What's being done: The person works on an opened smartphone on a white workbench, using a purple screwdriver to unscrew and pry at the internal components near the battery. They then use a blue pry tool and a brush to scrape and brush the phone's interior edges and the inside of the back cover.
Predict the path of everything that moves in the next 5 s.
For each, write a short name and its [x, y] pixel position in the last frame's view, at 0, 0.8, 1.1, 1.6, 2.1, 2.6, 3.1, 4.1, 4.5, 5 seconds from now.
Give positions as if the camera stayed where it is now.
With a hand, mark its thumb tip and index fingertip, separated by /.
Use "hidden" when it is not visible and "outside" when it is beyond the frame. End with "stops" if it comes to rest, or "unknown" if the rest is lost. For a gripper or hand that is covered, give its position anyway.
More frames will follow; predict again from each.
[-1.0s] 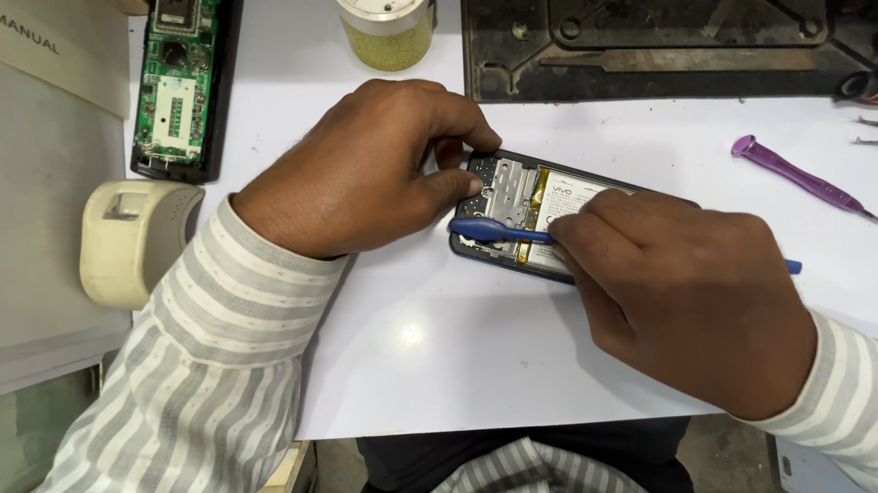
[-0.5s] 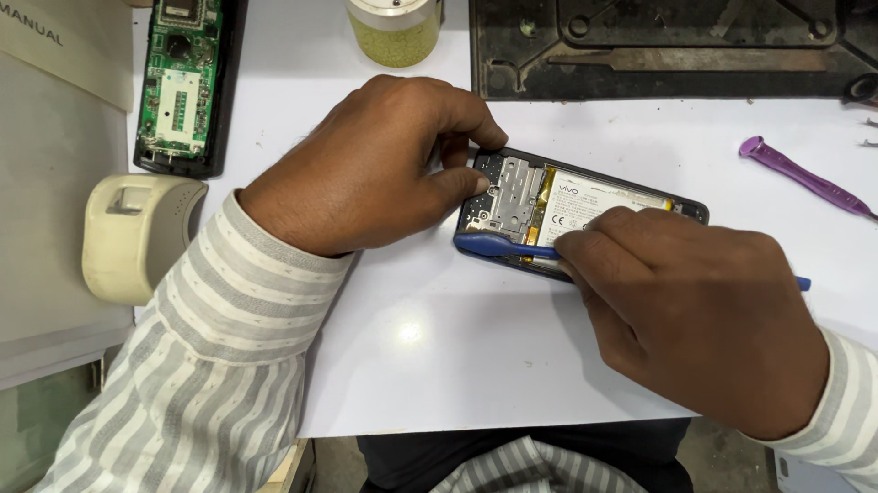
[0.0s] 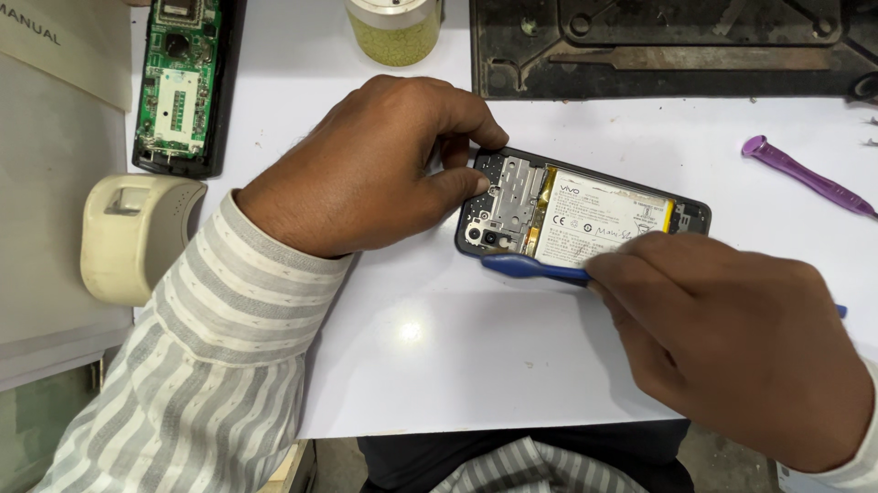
opened smartphone: [582, 219] [582, 219] [582, 219] [582, 219] [582, 219] [593, 230] [572, 221] [618, 98] [555, 79] [556, 80]
blue toothbrush: [569, 274] [701, 323] [734, 333] [748, 312] [774, 241] [807, 176] [710, 159] [710, 159] [710, 159] [714, 203]
left hand: [474, 181]/[489, 140] [491, 193]/[512, 152] [497, 188]/[521, 150] [498, 184]/[521, 146] [496, 187]/[520, 148] [565, 267]/[597, 125] [536, 271]/[590, 110] [573, 113]/[536, 92] [526, 84]/[557, 93] [531, 69]/[558, 98]
right hand: [622, 312]/[607, 270] [741, 352]/[734, 322] [776, 365]/[769, 340] [783, 339]/[777, 318] [791, 277]/[799, 258] [829, 191]/[835, 177] [625, 296]/[643, 220] [770, 98]/[685, 162] [744, 96]/[682, 103] [711, 227]/[723, 203]

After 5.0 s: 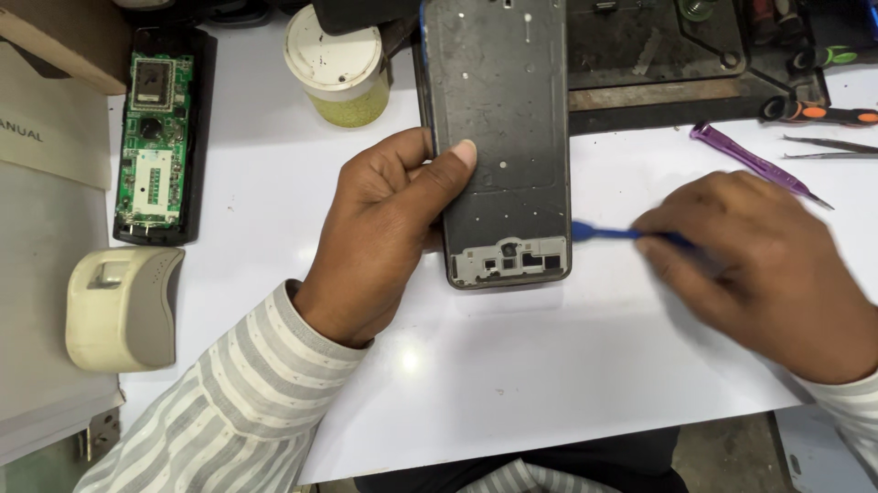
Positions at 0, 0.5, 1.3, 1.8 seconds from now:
opened smartphone: [501, 137] [521, 158] [548, 152] [539, 162]
blue toothbrush: [645, 236] outside [648, 21] [640, 27]
left hand: [461, 150]/[490, 167] [463, 124]/[514, 157] [474, 118]/[561, 134] [492, 134]/[542, 106]
right hand: [648, 256]/[655, 234] [708, 27]/[718, 8] [691, 29]/[698, 21] [697, 39]/[697, 24]

